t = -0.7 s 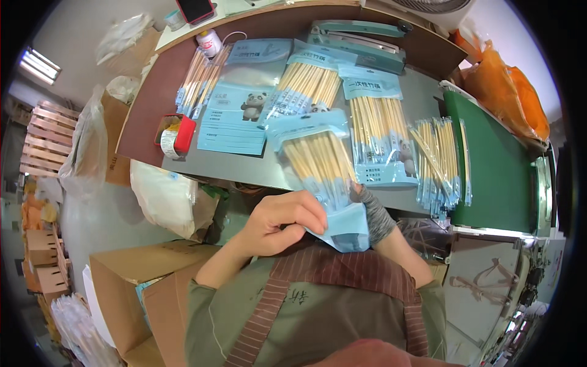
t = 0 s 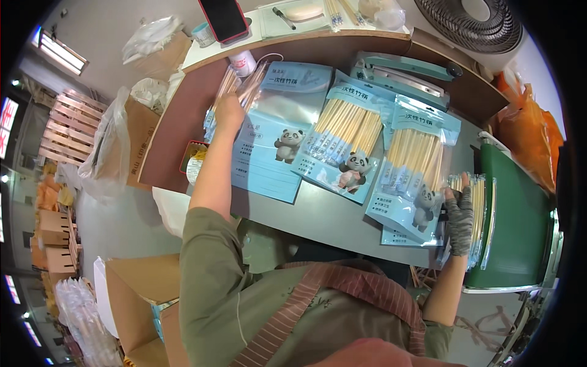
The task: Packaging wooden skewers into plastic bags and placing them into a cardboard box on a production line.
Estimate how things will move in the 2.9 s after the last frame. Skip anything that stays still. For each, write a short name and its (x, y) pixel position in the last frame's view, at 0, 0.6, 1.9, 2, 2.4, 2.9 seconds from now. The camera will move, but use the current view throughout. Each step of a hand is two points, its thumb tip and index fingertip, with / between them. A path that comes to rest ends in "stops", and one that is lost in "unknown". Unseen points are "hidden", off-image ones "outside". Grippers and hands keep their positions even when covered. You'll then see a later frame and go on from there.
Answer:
blue panda bag of skewers: (413, 167) (416, 172) (417, 175) (410, 172) (426, 185) (436, 186)
wrapped pair of wooden skewers: (229, 87) (229, 110) hidden hidden hidden hidden
left hand: (237, 104)/(236, 102) (238, 129)/(239, 134) (395, 243)/(411, 237) (389, 240)/(404, 231) (413, 186)/(419, 183) (445, 139)/(448, 132)
right hand: (444, 192)/(457, 175) (430, 231)/(446, 204) (429, 240)/(428, 241) (420, 245)/(422, 246) (443, 247)/(471, 231) (478, 212)/(489, 197)

